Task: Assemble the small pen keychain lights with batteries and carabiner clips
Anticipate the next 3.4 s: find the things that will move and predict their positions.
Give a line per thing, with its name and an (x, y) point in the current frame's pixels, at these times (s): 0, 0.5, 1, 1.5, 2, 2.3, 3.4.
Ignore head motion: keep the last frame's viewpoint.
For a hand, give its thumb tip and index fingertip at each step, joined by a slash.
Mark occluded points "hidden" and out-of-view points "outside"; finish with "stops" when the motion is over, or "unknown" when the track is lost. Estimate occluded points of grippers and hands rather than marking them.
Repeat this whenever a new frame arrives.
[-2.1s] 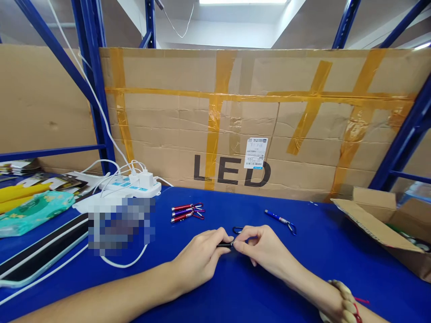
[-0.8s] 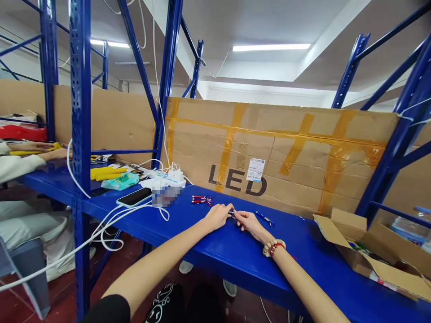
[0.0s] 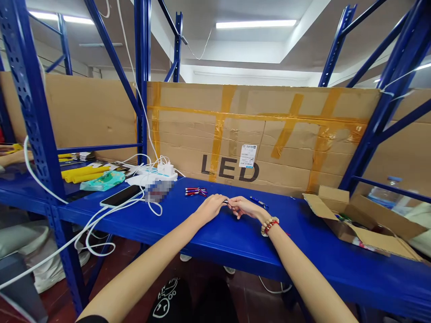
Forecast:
black pen keychain light: (226, 202) (220, 196) stops
left hand: (225, 204)/(228, 202) (221, 197)/(223, 198) stops
right hand: (223, 201)/(230, 208) (227, 197)/(227, 198) (226, 198)/(226, 196) (228, 203)/(228, 206) (228, 194)/(226, 191) (225, 196)/(226, 198) (227, 202)/(227, 202)

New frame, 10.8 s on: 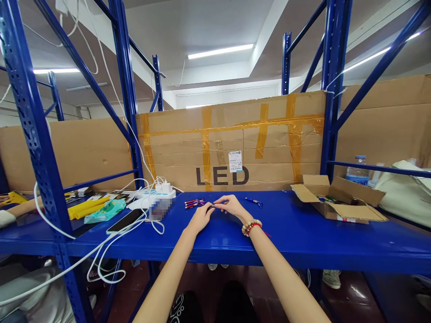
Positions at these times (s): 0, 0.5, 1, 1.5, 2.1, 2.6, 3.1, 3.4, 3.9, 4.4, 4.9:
right hand: (213, 205)/(214, 204) (214, 208)/(217, 209) (213, 205)/(217, 210) (213, 204)/(216, 209) (212, 207)/(215, 211) (212, 209)/(216, 213) (213, 211)/(219, 216) stops

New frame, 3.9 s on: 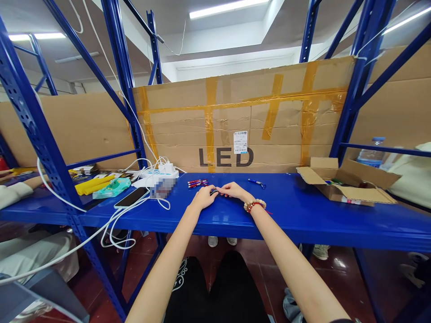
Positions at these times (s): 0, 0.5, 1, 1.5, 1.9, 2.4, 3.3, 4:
black pen keychain light: (213, 191) (213, 191) (213, 191) (214, 190) (219, 187) (220, 187) (224, 193) (226, 196)
left hand: (218, 192)/(218, 192) (217, 192)/(218, 192) (217, 193)/(218, 192) (216, 191)/(219, 191) (219, 189)/(221, 190) (220, 189)/(223, 191) (223, 194)/(228, 198) (224, 194)/(227, 198)
right hand: (214, 190)/(221, 196) (214, 189)/(221, 196) (214, 190)/(221, 196) (214, 186)/(216, 189) (222, 189)/(224, 189) (226, 188)/(222, 189) (228, 191)/(228, 193) (224, 196)/(229, 199)

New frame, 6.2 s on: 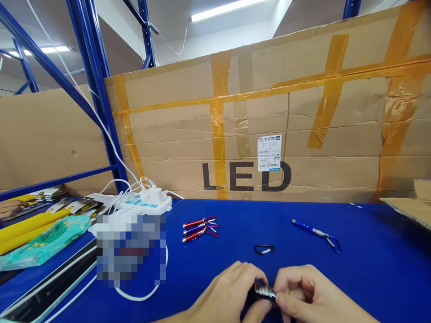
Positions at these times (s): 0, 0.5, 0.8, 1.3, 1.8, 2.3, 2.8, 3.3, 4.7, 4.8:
black pen keychain light: (263, 291) (268, 296) (272, 314) (265, 294) (266, 302) (272, 304) (255, 282) (260, 288) stops
left hand: (262, 302)/(267, 295) (262, 300)/(273, 307) (274, 312)/outside (267, 299)/(285, 302) (267, 301)/(272, 316) (267, 299)/(274, 320) (263, 286)/(273, 285) (263, 288)/(275, 290) (263, 293)/(278, 297) (263, 291)/(277, 295)
right hand: (266, 302)/(276, 306) (284, 292)/(285, 313) (276, 302)/outside (271, 285)/outside (281, 300)/(285, 311) (268, 306)/(285, 318) (273, 291)/(273, 283) (291, 287)/(281, 290) (268, 298)/(279, 305) (269, 300)/(278, 299)

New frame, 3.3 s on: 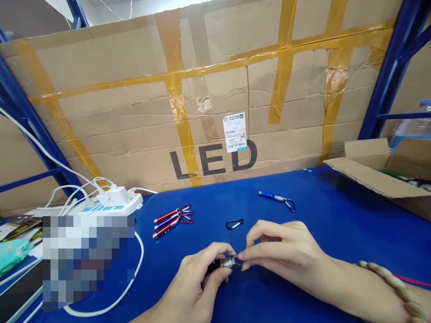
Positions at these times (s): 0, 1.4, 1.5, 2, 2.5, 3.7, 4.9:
black pen keychain light: (224, 263) (227, 265) (226, 264) (224, 262) (224, 264) (231, 276) (224, 265)
left hand: (227, 262)/(239, 260) (228, 266)/(240, 266) (228, 265)/(239, 264) (226, 269)/(236, 261) (226, 270)/(238, 262) (229, 275)/(242, 277) (228, 267)/(236, 263)
right hand: (248, 255)/(241, 260) (232, 270)/(243, 272) (233, 271)/(242, 267) (238, 267)/(236, 261) (237, 264)/(234, 263) (234, 279)/(247, 280) (247, 221)/(273, 243)

